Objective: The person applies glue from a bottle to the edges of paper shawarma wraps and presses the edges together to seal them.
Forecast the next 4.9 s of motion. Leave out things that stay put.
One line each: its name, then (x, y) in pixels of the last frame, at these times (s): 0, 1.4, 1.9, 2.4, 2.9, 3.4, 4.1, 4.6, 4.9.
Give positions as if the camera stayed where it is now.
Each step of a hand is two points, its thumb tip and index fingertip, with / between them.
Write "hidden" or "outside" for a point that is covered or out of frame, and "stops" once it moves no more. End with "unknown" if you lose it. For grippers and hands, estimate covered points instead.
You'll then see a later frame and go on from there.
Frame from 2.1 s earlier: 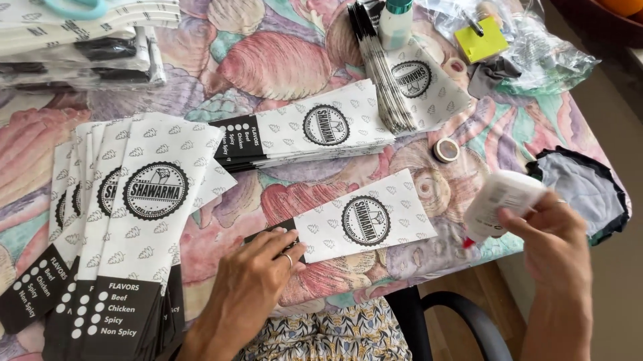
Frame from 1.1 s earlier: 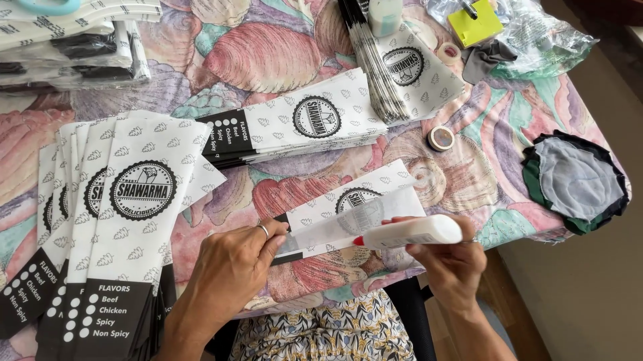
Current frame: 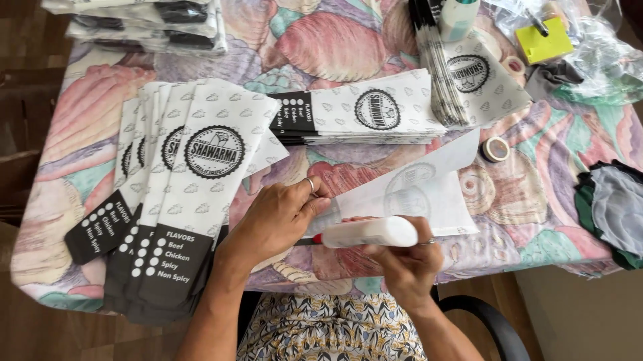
white glue bottle with red tip: (368, 233) (528, 224) (528, 224) (556, 225) (466, 223) (506, 225) (400, 226) (503, 256) (531, 214)
black and white paper shawarma wrap: (387, 206) (267, 197) (195, 177) stops
black and white paper shawarma wrap: (353, 110) (353, 110) (353, 110) (376, 202) (378, 199) (379, 200) (378, 202) (377, 203) (371, 212)
left hand: (327, 204)/(322, 200) (207, 249)/(193, 229) (274, 236)/(288, 214) (317, 236)/(332, 219) (326, 212)/(321, 207) (325, 213)/(321, 208) (327, 219)/(331, 200) (325, 258)/(332, 228) (340, 281)/(331, 249)
right hand: (366, 251)/(390, 231) (402, 150)/(401, 122) (425, 236)/(418, 226) (562, 237)/(590, 263) (470, 244)/(479, 234) (503, 241)/(523, 224) (407, 238)/(408, 238) (513, 264)/(507, 232) (534, 204)/(547, 195)

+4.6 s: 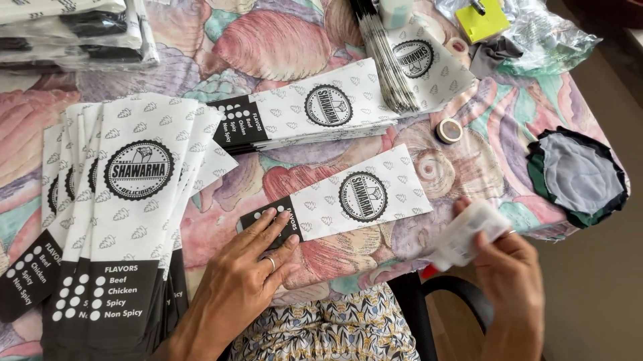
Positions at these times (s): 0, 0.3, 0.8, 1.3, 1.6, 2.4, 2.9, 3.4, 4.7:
white glue bottle with red tip: (464, 238) (485, 192) (482, 182) (482, 182) (496, 200) (435, 194) (452, 194) (290, 235) (495, 196)
black and white paper shawarma wrap: (338, 203) (333, 213) (205, 212) (130, 191) stops
black and white paper shawarma wrap: (302, 110) (302, 110) (302, 110) (302, 110) (331, 198) (334, 198) (333, 198) (338, 191) (321, 231)
left hand: (292, 267)/(294, 235) (311, 288)/(296, 257) (121, 323)/(94, 251) (250, 255)/(260, 232) (282, 247)/(285, 230) (275, 222)/(270, 217) (276, 220)/(268, 216) (267, 205)/(269, 216) (278, 291)/(276, 289)
right hand: (477, 243)/(468, 211) (489, 181)/(501, 170) (355, 128)/(332, 117) (452, 184)/(450, 170) (486, 201)/(499, 183) (446, 212)/(464, 192) (461, 209)/(491, 198) (306, 250)/(324, 221) (401, 148)/(395, 130)

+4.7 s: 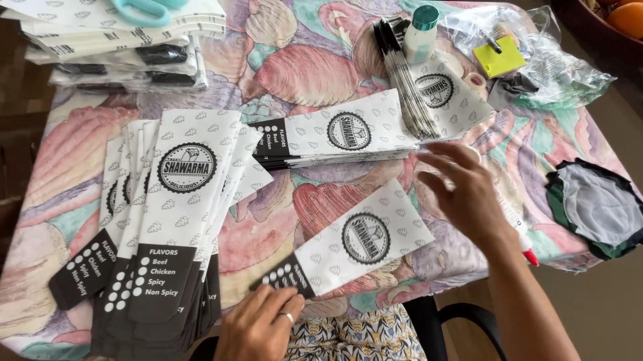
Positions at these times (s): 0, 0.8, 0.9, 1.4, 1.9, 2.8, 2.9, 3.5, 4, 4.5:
white glue bottle with red tip: (512, 223) (486, 208) (495, 212) (500, 231) (440, 234) (477, 220) (449, 227) (388, 231) (493, 190) (495, 194)
black and white paper shawarma wrap: (342, 249) (178, 198) stops
black and white paper shawarma wrap: (323, 134) (323, 134) (351, 216) (351, 218) (354, 216) (356, 213) (356, 212) (357, 211) (353, 218) (355, 217)
left hand: (300, 303)/(299, 301) (266, 263)/(272, 237) (283, 256)/(302, 231) (304, 260)/(308, 242) (303, 246)/(300, 237) (297, 240)/(295, 235) (298, 240)/(295, 236) (300, 249)/(300, 236) (301, 268)/(308, 257) (302, 271)/(308, 258)
right hand: (421, 173)/(416, 157) (478, 216)/(480, 192) (489, 219)/(512, 185) (503, 244)/(520, 224) (441, 256)/(462, 224) (479, 232)/(506, 219) (454, 240)/(474, 224) (402, 235)/(411, 224) (487, 184)/(497, 178) (411, 230)/(400, 224)

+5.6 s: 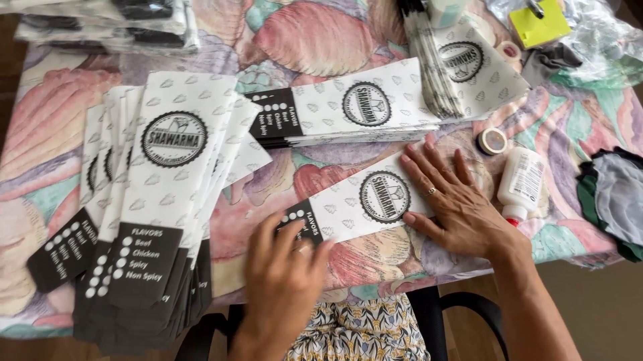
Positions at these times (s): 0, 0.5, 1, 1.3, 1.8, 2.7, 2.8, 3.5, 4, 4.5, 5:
white glue bottle with red tip: (521, 185) (521, 185) (521, 185) (521, 185) (521, 185) (521, 185) (521, 185) (521, 185) (558, 190) (492, 214) (514, 211)
black and white paper shawarma wrap: (360, 205) (361, 206) (359, 208) (359, 211) (361, 266) (162, 192) stops
black and white paper shawarma wrap: (340, 107) (340, 107) (340, 107) (340, 107) (340, 107) (389, 193) (398, 203) (357, 206) (362, 203) stops
left hand: (338, 243)/(312, 244) (312, 241)/(279, 204) (305, 249)/(269, 209) (299, 250)/(276, 205) (344, 285)/(352, 258) (309, 221)/(306, 195) (324, 216)/(323, 204) (310, 254)/(318, 226) (310, 233)/(313, 219) (312, 227)/(306, 218) (312, 223)/(306, 221)
right hand: (407, 215)/(400, 157) (407, 219)/(402, 157) (384, 300)/(375, 215) (450, 250)/(457, 193) (375, 141)/(362, 111) (427, 233)/(433, 218) (442, 232)/(448, 219) (519, 205)/(555, 177) (552, 220)/(559, 177) (476, 233)/(499, 208) (502, 226)/(528, 209)

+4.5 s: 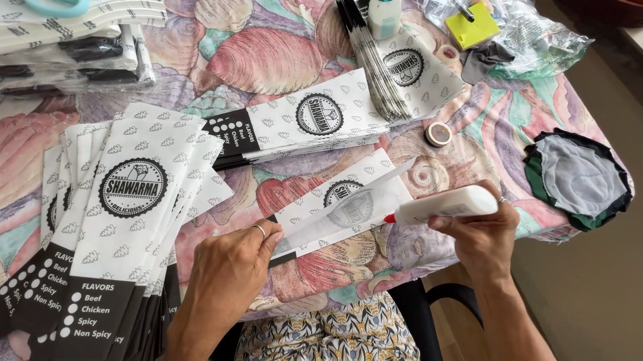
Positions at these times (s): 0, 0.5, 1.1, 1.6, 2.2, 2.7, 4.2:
white glue bottle with red tip: (445, 206) (463, 200) (299, 255) (482, 193) stops
left hand: (279, 239)/(273, 231) (279, 235)/(273, 234) (281, 229)/(276, 226) (290, 254)/(290, 230) (306, 259)/(293, 234) (299, 246)/(292, 234) (296, 249)/(290, 231)
right hand: (434, 225)/(453, 199) (456, 216)/(478, 197) (287, 283)/(303, 251) (482, 182)/(481, 178) (358, 290)/(352, 219) (398, 209)/(402, 197) (375, 191)/(374, 148)

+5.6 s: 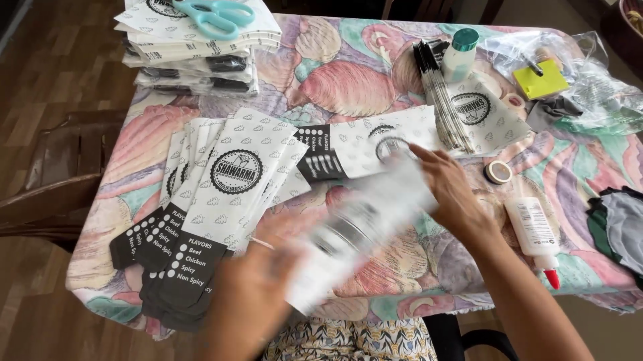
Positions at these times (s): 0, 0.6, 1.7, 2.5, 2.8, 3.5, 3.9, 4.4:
white glue bottle with red tip: (533, 234) (530, 224) (564, 248) (387, 259) (515, 234) (550, 230) stops
black and white paper shawarma wrap: (347, 233) (220, 203) stops
black and white paper shawarma wrap: (370, 155) (404, 234) (408, 229) (412, 228) (408, 229) stops
left hand: (299, 246)/(315, 215) (350, 268)/(354, 249) (354, 239)/(352, 238) (357, 237)/(352, 229) (364, 249)/(360, 239) (383, 303)/(375, 248) (390, 268)/(373, 250) (367, 260)/(366, 231)
right hand: (422, 184)/(400, 179) (524, 229)/(539, 201) (566, 257)/(594, 249) (385, 278)/(398, 246) (533, 235)/(550, 208) (439, 286)/(435, 229) (443, 238)/(454, 214) (461, 213)/(460, 178)

